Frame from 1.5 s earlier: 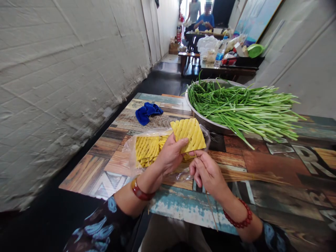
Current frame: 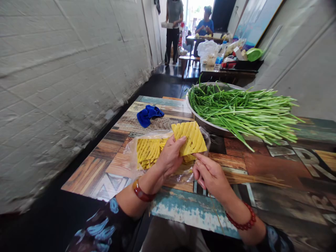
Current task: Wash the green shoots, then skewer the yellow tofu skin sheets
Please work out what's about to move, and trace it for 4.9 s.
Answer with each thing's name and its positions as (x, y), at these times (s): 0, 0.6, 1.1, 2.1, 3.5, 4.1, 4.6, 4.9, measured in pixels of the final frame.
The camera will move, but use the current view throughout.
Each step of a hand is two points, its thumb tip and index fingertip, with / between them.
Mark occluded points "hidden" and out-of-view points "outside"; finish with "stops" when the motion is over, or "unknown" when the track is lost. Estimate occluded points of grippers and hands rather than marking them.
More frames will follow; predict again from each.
thin bamboo skewer: (207, 193) (206, 188) (203, 186) (199, 185) stops
left hand: (191, 137)/(191, 128) (193, 138)/(193, 129) (188, 134)/(189, 132) (189, 135)/(190, 133) (189, 135)/(189, 133) (189, 135)/(189, 133) (190, 136)/(190, 136) (191, 137)/(191, 138)
right hand: (194, 160)/(191, 168) (194, 158)/(190, 163) (191, 160)/(186, 163) (190, 160)/(187, 165) (191, 162)/(187, 162) (191, 163)/(188, 159) (192, 160)/(189, 163) (190, 159)/(190, 167)

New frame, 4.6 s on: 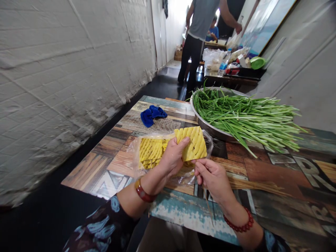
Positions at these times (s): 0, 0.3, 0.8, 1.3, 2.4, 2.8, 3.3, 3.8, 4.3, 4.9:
yellow scored tofu skin sheet: (191, 143) (192, 144) (189, 145) (187, 145) (185, 145) stops
thin bamboo skewer: (203, 190) (202, 189) (202, 187) (199, 181) stops
left hand: (195, 138)/(195, 138) (196, 139)/(195, 140) (192, 135)/(192, 132) (190, 133)/(189, 135) (188, 133)/(186, 135) (188, 133)/(187, 135) (190, 135)/(189, 137) (188, 134)/(187, 131) (186, 134)/(187, 133) (187, 135)/(188, 136)

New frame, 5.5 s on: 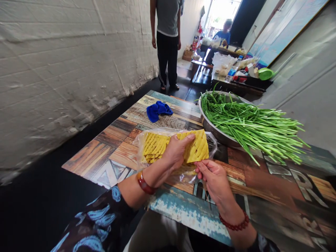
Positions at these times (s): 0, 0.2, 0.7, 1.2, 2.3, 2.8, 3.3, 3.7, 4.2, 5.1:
yellow scored tofu skin sheet: (194, 146) (193, 145) (186, 136) (190, 140) (201, 140) (174, 168) (154, 144) (150, 152) (150, 150) hidden
thin bamboo skewer: (205, 181) (204, 180) (200, 172) (202, 175) (223, 186) (194, 233) (158, 183) (151, 186) (152, 181) hidden
left hand: (200, 135)/(197, 137) (199, 134)/(197, 136) (189, 126)/(190, 125) (194, 130)/(193, 130) (162, 136)/(166, 134) (147, 144)/(155, 137) (138, 139)/(154, 128) (138, 136)/(147, 127) (142, 135)/(147, 126) (141, 139)/(146, 127)
right hand: (196, 161)/(195, 168) (197, 161)/(199, 166) (196, 165)/(195, 167) (196, 163)/(194, 165) (217, 185)/(212, 170) (185, 228)/(181, 199) (153, 180)/(157, 169) (147, 180)/(153, 170) (145, 178)/(151, 170) unknown

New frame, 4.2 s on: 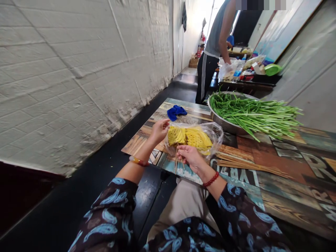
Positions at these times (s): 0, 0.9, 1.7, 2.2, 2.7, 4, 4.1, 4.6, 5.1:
yellow scored tofu skin sheet: (176, 136) hidden (183, 134) stops
left hand: (169, 127)/(171, 121) (169, 131)/(171, 122) (177, 139)/(174, 123) (199, 137)/(197, 137) (222, 157)/(220, 159) (193, 152)/(191, 157) (196, 155)/(195, 159) (174, 135)/(174, 133) (175, 122)/(173, 122)

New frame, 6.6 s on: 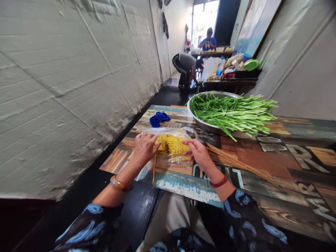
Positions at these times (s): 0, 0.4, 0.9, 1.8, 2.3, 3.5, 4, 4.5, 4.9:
yellow scored tofu skin sheet: (177, 145) (179, 144) (181, 140) (181, 136) (180, 134) (176, 131) stops
thin bamboo skewer: hidden hidden hidden hidden hidden (194, 156) (193, 163) (193, 170) (193, 170)
left hand: (160, 143)/(160, 137) (178, 154)/(181, 143) (183, 142)/(179, 138) (177, 137)/(173, 135) (177, 136)/(176, 129) (176, 129)/(178, 126) stops
right hand: (188, 143)/(186, 144) (199, 140)/(195, 140) (197, 139)/(194, 139) (199, 138)/(194, 139) (193, 140)/(190, 142) (191, 145)/(188, 136) (185, 153)/(180, 147) stops

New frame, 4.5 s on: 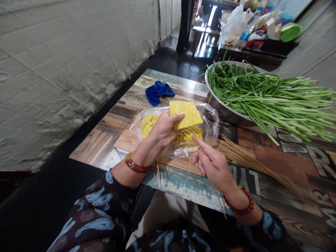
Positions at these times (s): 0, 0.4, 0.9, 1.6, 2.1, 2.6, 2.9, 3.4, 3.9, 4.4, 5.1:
yellow scored tofu skin sheet: (185, 115) (186, 115) (186, 115) (188, 115) (189, 117) (191, 118) (191, 118) (190, 117) (191, 118) (192, 118) (193, 120)
left hand: (187, 116)/(187, 109) (188, 116)/(189, 107) (190, 117)/(189, 108) (193, 120)/(190, 111) (195, 121)/(192, 110) (197, 123)/(193, 114) (197, 123)/(194, 115) (196, 121)/(192, 113) (197, 123)/(193, 114) (198, 123)/(195, 115) (200, 125)/(196, 117)
right hand: (198, 152)/(190, 136) (198, 151)/(189, 137) (198, 151)/(189, 137) (198, 150)/(190, 137) (197, 149)/(190, 135) (197, 147)/(191, 134) (197, 147)/(191, 133) (197, 148)/(192, 132) (197, 145)/(191, 134) (198, 144)/(191, 137) (199, 142)/(193, 139)

